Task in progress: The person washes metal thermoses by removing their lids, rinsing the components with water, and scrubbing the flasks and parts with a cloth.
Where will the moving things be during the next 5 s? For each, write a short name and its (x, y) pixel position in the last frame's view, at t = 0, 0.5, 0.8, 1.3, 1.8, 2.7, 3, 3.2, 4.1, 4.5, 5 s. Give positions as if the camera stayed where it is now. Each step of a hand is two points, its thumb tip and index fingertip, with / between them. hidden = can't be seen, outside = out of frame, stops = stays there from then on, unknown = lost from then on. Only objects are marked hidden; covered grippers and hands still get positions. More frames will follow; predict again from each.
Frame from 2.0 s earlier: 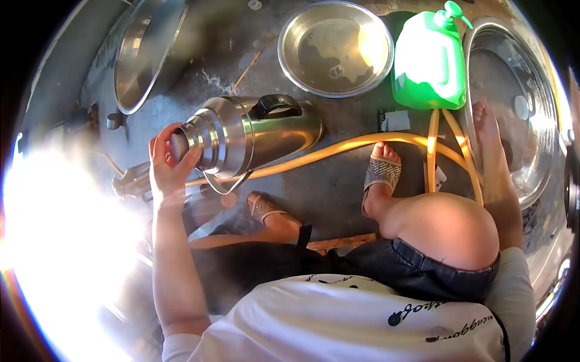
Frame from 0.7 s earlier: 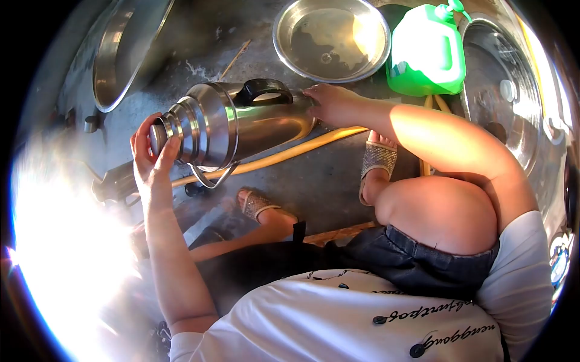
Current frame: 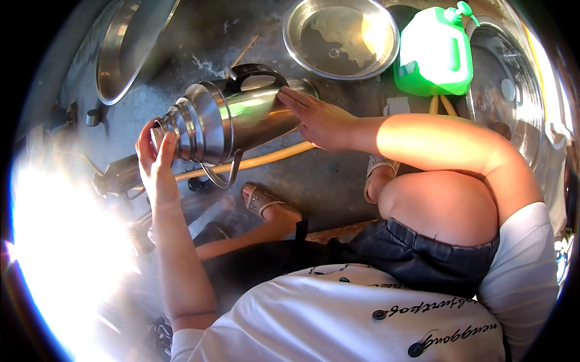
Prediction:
left hand: (168, 135)/(156, 122) (166, 133)/(151, 120) (164, 133)/(150, 121) (167, 134)/(153, 121) (166, 136)/(155, 124) (175, 136)/(156, 125) (175, 136)/(156, 125) (179, 135)/(160, 122) (185, 139)/(166, 125) stops
right hand: (303, 127)/(283, 98) (304, 118)/(282, 95) (306, 117)/(281, 97) (306, 115)/(280, 93) (307, 118)/(282, 97) (290, 126)/(258, 88) (283, 119)/(254, 90) (260, 107)/(266, 107) (261, 97)/(268, 110) (262, 98)/(270, 112) (254, 132)/(268, 135)

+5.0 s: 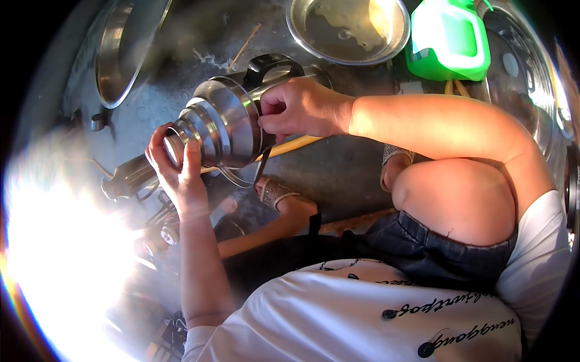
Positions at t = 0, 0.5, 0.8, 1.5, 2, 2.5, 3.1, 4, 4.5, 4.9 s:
large steel thermos with black side handle and wire carry handle: (247, 116) (246, 116) (248, 116) (238, 113) stops
left hand: (190, 138)/(170, 126) (188, 139)/(169, 128) (196, 142)/(173, 128) (158, 146)/(152, 141) stops
right hand: (262, 127)/(277, 129) (275, 93)/(288, 111) (300, 99)/(296, 86) (295, 112)/(270, 83) (307, 104)/(286, 82) (306, 103)/(283, 81) (307, 103)/(284, 83) (308, 104)/(282, 81) (308, 104)/(282, 83) (302, 107)/(279, 82)

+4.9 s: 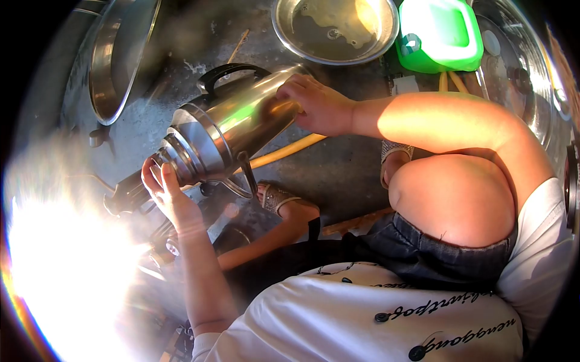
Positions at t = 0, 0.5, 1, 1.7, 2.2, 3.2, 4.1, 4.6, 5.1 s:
large steel thermos with black side handle and wire carry handle: (231, 124) (233, 125) (241, 125) (248, 132) (259, 145) (249, 127) (260, 119) (272, 117) (271, 110)
left hand: (161, 164)/(150, 159) (170, 164)/(155, 152) (196, 159)/(166, 141) (211, 168)/(179, 143) (235, 196)/(199, 171) (193, 175)/(169, 153) (215, 156)/(181, 135) (241, 147)/(210, 113) (263, 130)/(222, 98)
right hand: (298, 114)/(273, 90) (273, 109)/(258, 83) (254, 102)/(240, 85) (274, 117)/(284, 97) (296, 139)/(314, 130) (344, 93)/(350, 94) (481, 85)/(480, 83) (448, 24)/(454, 43) (388, 36)/(345, 43)

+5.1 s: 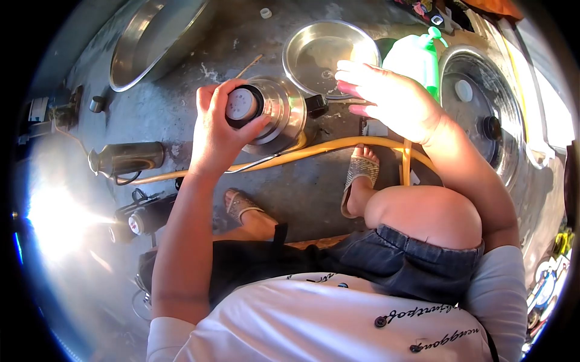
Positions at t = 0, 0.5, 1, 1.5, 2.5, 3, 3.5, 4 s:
large steel thermos with black side handle and wire carry handle: (270, 114) (268, 117) (249, 143) (165, 211) (164, 357) (191, 354) (183, 337) (186, 328)
left hand: (263, 119)/(242, 84) (195, 128)/(182, 123) (172, 140)/(183, 137) (57, 185)/(72, 180) (119, 338)/(127, 326) (157, 349)/(171, 358) (164, 345)/(174, 349) (163, 338)/(169, 340)
right hand: (370, 66)/(341, 70) (448, 36)/(393, 20) (262, 76)/(253, 50) (247, 42)/(247, 27) (269, 65)/(264, 48) (258, 72)/(253, 59) (263, 73)/(260, 62) (205, 147)/(198, 130)

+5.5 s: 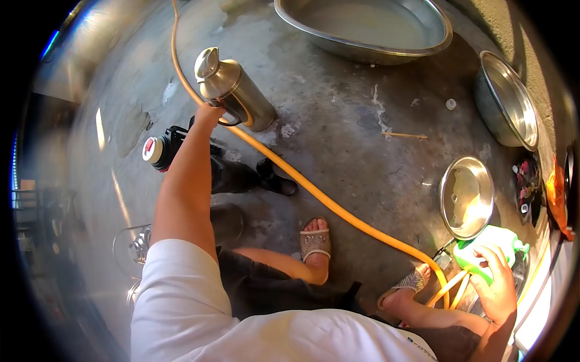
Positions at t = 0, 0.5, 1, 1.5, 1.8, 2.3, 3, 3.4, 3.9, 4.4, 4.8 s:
slim steel thermos with domed lid and black handle: (237, 93) (274, 122) (405, 243) (454, 293) (471, 311) (477, 309) (492, 308) (497, 297) (533, 278) (537, 276) (541, 272)
left hand: (224, 109)/(220, 107) (268, 135)/(265, 132) (387, 264)/(378, 253) (448, 318)/(442, 307) (481, 326)/(477, 319) (494, 329)/(498, 317) (499, 320)/(506, 312) (503, 317)/(510, 310) (510, 320)/(511, 314) stops
right hand: (474, 282)/(479, 250) (458, 314)/(471, 286) (497, 240)/(475, 233) (518, 306)/(513, 293) unknown

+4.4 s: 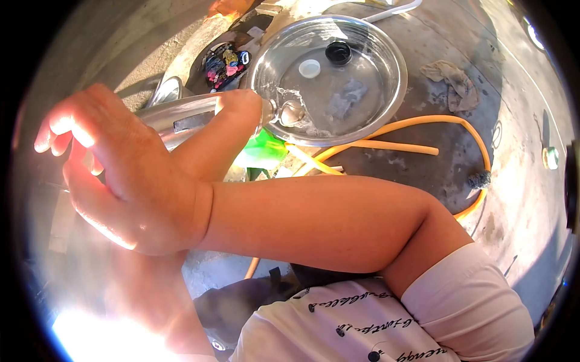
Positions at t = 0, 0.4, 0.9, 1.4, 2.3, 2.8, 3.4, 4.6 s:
slim steel thermos with domed lid and black handle: (188, 119) (179, 124) (182, 114) (185, 113) (187, 115) (196, 187) (216, 252) (212, 254)
left hand: (244, 112)/(246, 108) (241, 108)/(243, 105) (221, 105)/(224, 106) (227, 105)/(230, 105) (229, 117)/(234, 110) (180, 214)/(168, 205) (216, 275)/(217, 274) (226, 273)/(225, 268)
right hand: (82, 169)/(58, 147) (149, 54)/(138, 47) (293, 86)/(282, 93) (288, 88)/(285, 88) (296, 82)/(282, 83) (195, 109)/(194, 116) (169, 252)/(172, 249) (140, 199)/(148, 196)

